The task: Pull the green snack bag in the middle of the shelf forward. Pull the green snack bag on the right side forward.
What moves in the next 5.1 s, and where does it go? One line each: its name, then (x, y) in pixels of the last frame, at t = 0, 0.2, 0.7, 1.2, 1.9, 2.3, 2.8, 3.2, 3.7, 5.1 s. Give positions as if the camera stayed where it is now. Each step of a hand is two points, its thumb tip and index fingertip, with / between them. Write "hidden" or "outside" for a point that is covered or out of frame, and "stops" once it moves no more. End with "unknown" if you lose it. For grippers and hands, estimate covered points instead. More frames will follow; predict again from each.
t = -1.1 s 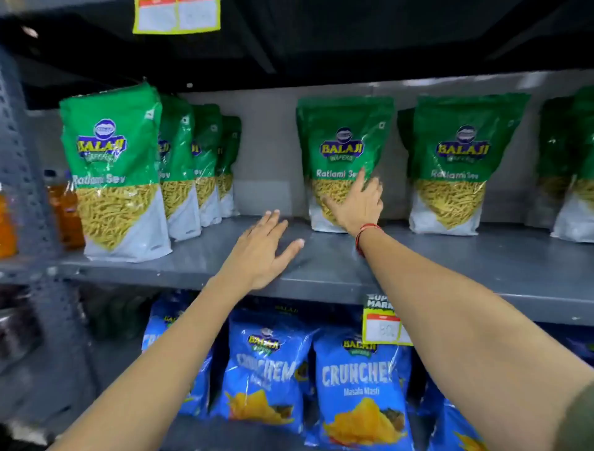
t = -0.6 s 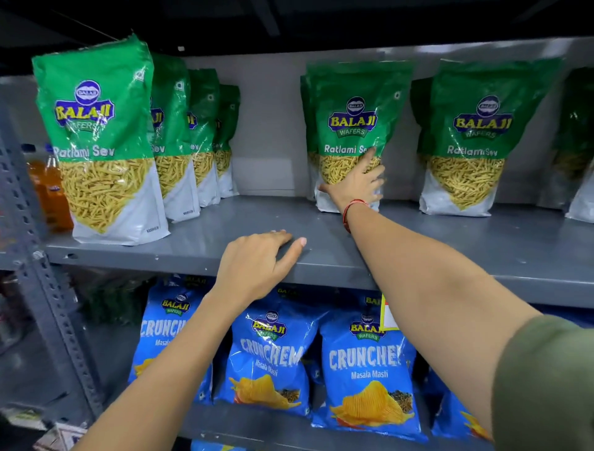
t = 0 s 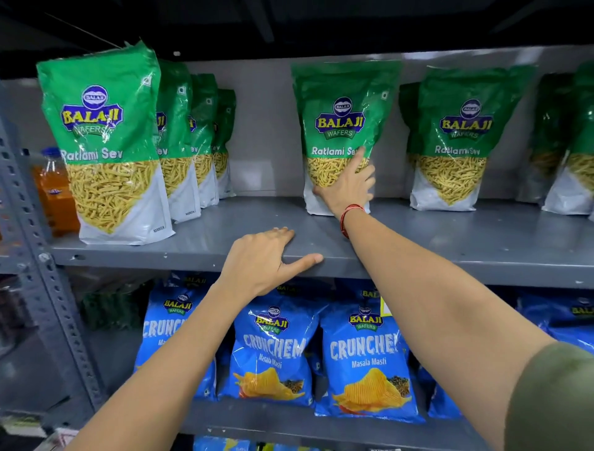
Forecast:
green Ratlami Sev snack bag: (461, 138) (461, 138) (461, 138) (461, 138) (461, 138) (461, 138) (461, 139) (468, 137) (497, 136) (592, 133)
left hand: (319, 255)/(292, 236) (320, 257)/(291, 237) (320, 260)/(283, 243) (310, 245)/(287, 243) (339, 242)/(318, 226) (500, 258)/(452, 227) (511, 261)/(445, 242) (511, 262)/(445, 243) (515, 264)/(442, 249) (510, 274)/(444, 253)
right hand: (310, 184)/(365, 149) (310, 187)/(369, 151) (303, 203)/(374, 148) (301, 207)/(377, 147) (407, 166)/(463, 135) (446, 185)/(488, 159) (429, 186)/(481, 152) (440, 188)/(486, 152) (465, 197)/(523, 152) (575, 212)/outside

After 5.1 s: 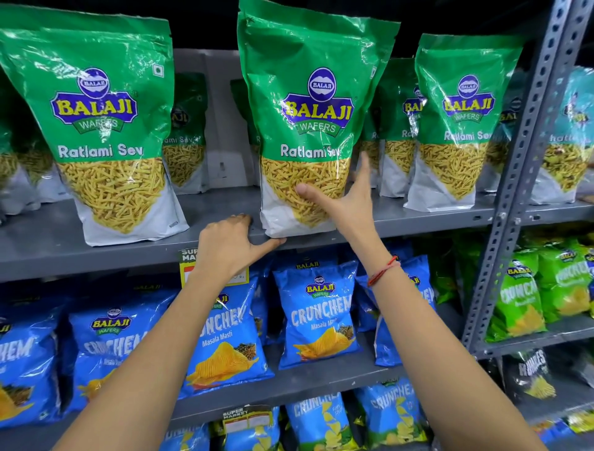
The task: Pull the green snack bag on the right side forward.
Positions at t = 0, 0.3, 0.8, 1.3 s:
right hand: (297, 187)/(357, 153) (297, 182)/(322, 168) stops

